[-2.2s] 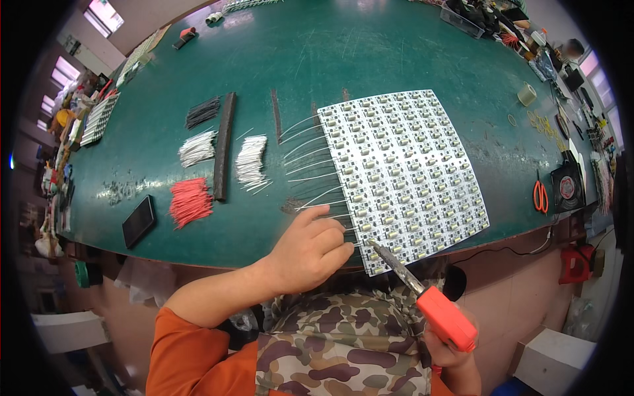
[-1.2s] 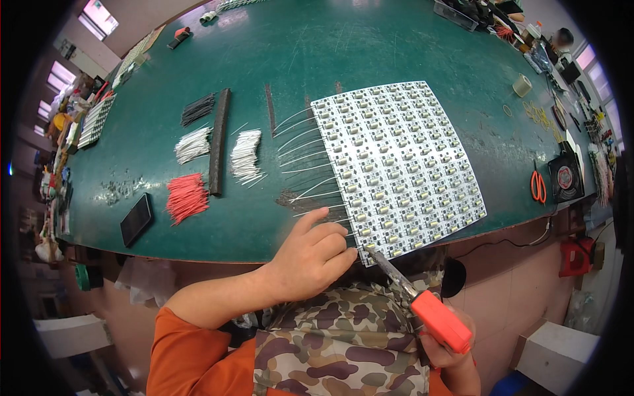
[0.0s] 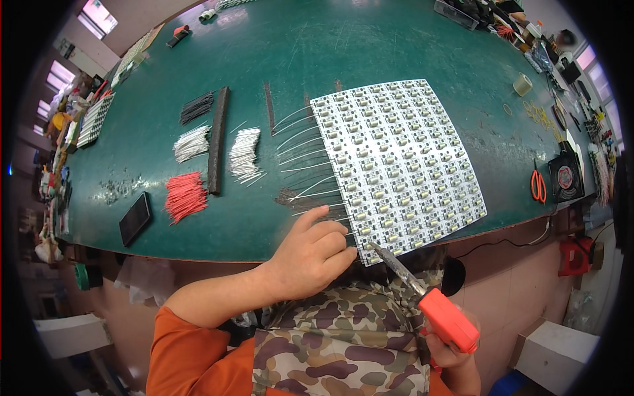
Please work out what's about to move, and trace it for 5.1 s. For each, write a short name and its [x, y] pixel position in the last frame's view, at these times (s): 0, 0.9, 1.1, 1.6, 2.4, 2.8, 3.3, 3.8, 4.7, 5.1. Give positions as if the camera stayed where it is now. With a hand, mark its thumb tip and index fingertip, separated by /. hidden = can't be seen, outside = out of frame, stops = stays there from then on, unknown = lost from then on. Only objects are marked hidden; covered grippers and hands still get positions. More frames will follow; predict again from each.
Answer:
orange soldering gun: [443, 314] [455, 283] [456, 280] [459, 280] [450, 312] [444, 321] [439, 325] [437, 325] [444, 325] [491, 308]
short white wire: hidden hidden hidden [198, 139] [356, 262] [360, 259] [359, 259] [359, 259] [359, 260] [338, 275]
right hand: [431, 330]/[431, 323] [435, 317]/[447, 289] [435, 313]/[449, 284] [438, 312]/[455, 283] [426, 338]/[434, 321] [422, 344]/[431, 326] [428, 338]/[429, 333] [423, 337]/[428, 332] [435, 339]/[434, 333] [465, 331]/[473, 310]

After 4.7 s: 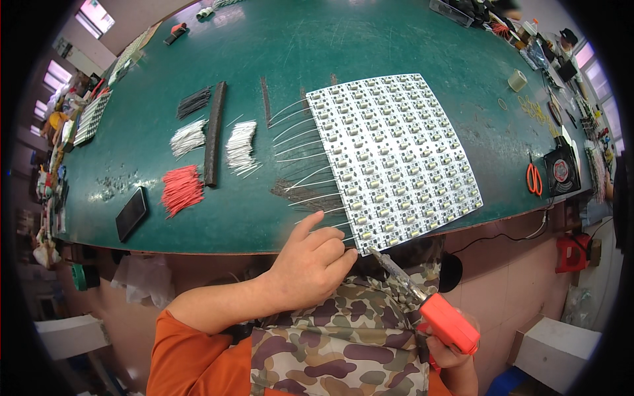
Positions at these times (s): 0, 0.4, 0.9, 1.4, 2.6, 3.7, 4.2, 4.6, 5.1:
orange soldering gun: [444, 318] [490, 299] [525, 175] [504, 168] [522, 177] [516, 175] [515, 174] [517, 177] [517, 180]
white circuit board panel: [394, 158] [394, 158] [394, 158] [397, 161] [410, 161] [405, 162] [404, 160] [403, 163] [400, 168]
short white wire: [356, 250] [335, 266] stops
small bunch of red wires: hidden hidden hidden hidden [187, 181] [188, 175] [187, 167] [189, 146] [224, 116]
left hand: [341, 265]/[355, 255] [293, 267]/[306, 260] [277, 133]/[280, 119] [316, 98]/[322, 95] [183, 180]/[187, 170] [183, 177]/[182, 178] [184, 170]/[186, 163] [188, 153]/[188, 152] [232, 108]/[231, 108]
right hand: [434, 332]/[434, 326] [465, 323]/[473, 302] [524, 193]/[516, 170] [503, 192]/[497, 168] [518, 195]/[508, 173] [514, 195]/[505, 173] [513, 194]/[505, 172] [514, 196]/[506, 174] [513, 200]/[506, 178]

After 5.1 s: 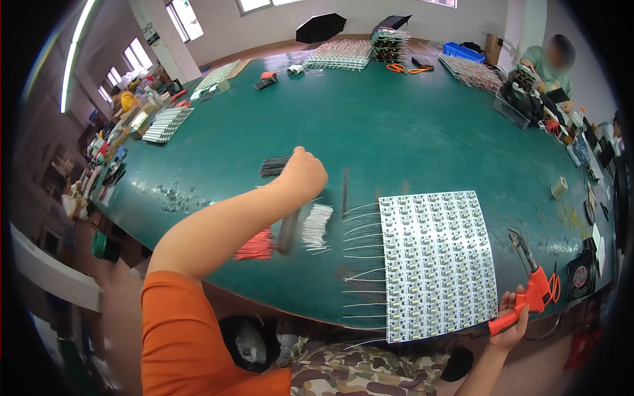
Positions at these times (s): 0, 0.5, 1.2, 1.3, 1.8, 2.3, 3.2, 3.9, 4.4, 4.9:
orange soldering gun: [536, 288] [535, 289] [545, 276] [541, 273] [523, 260] [532, 200] [448, 246] [440, 243] [449, 242] [453, 247]
small bunch of red wires: [302, 189] [341, 174] [338, 175] [339, 178] [350, 170] [374, 202] [377, 211] stops
left hand: [310, 183]/[309, 182] [331, 177]/[326, 173] [338, 159]/[340, 161] [340, 164]/[341, 165] [350, 174]/[351, 174] [362, 202]/[369, 197] [367, 219]/[370, 211] stops
right hand: [527, 306]/[527, 286] [526, 309]/[527, 288] [532, 313]/[536, 277] [528, 310]/[532, 273] [515, 287]/[513, 258] [508, 247]/[518, 206] [441, 277]/[443, 250] [433, 273]/[435, 249] [441, 273]/[444, 245] [443, 282]/[445, 252]

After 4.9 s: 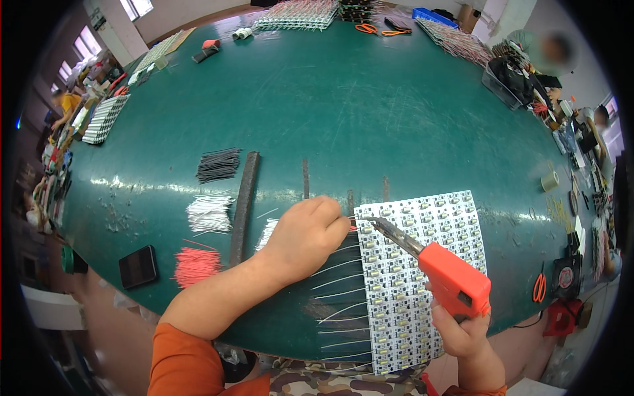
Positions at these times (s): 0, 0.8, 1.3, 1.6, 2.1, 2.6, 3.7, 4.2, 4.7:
orange soldering gun: [451, 274] [438, 283] [436, 284] [446, 284] [448, 290] [446, 301] [436, 299] [446, 302] [447, 310]
small bunch of red wires: [353, 228] [356, 237] [356, 237] [356, 237] [356, 236] [360, 249] stops
left hand: [339, 233]/[343, 222] [343, 245]/[348, 236] [343, 246]/[348, 236] [343, 246]/[348, 237] [343, 245]/[347, 237] [346, 255]/[351, 245] [343, 258]/[349, 250] stops
right hand: [437, 314]/[441, 280] [424, 316]/[429, 292] [424, 315]/[430, 291] [434, 320]/[437, 290] [436, 325]/[442, 293] [431, 333]/[438, 305] [422, 332]/[436, 298] [430, 334]/[437, 309] [429, 340]/[443, 311]

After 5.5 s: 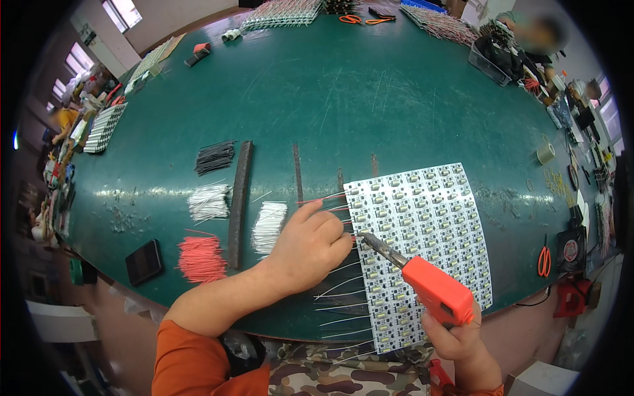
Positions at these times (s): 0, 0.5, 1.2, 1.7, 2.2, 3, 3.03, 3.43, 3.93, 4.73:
orange soldering gun: [434, 285] [432, 286] [442, 291] [448, 302] [436, 303] [434, 303] [434, 303] [447, 307] [449, 312] [434, 317]
small bunch of red wires: [354, 240] [353, 238] [355, 239] [353, 247] [357, 251] [356, 251] [356, 251] [356, 251] [355, 254] [359, 262]
left hand: [340, 248]/[345, 241] [340, 248]/[345, 241] [343, 247]/[344, 243] [339, 253]/[345, 245] [343, 260]/[349, 253] [344, 260]/[348, 254] [344, 260]/[348, 254] [345, 260]/[347, 255] [340, 261]/[348, 255] [345, 273]/[353, 266]
right hand: [422, 319]/[437, 281] [421, 321]/[437, 283] [427, 322]/[441, 288] [428, 332]/[442, 301] [421, 334]/[438, 298] [420, 332]/[436, 298] [420, 332]/[437, 298] [429, 337]/[445, 304] [429, 342]/[448, 308] [420, 346]/[438, 313]

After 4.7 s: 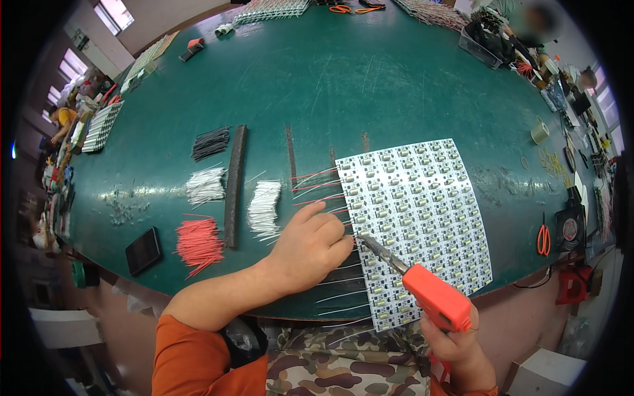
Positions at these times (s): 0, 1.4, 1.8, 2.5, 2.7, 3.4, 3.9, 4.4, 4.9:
orange soldering gun: [433, 293] [448, 304] [438, 309] [433, 308] [433, 308] [445, 313] [443, 323] [435, 320] [434, 321]
small bunch of red wires: [354, 238] [352, 246] [357, 251] [356, 250] [356, 250] [357, 251] [359, 263] stops
left hand: [340, 249]/[348, 242] [341, 250]/[347, 244] [343, 260]/[350, 253] [344, 260]/[351, 253] [345, 261]/[349, 253] [344, 260]/[353, 254] [348, 273]/[354, 267] stops
right hand: [420, 323]/[436, 288] [429, 332]/[450, 297] [422, 338]/[440, 304] [419, 337]/[436, 305] [420, 337]/[437, 304] [427, 341]/[447, 306] [423, 348]/[446, 317] [419, 346]/[440, 315] [419, 346]/[438, 316]

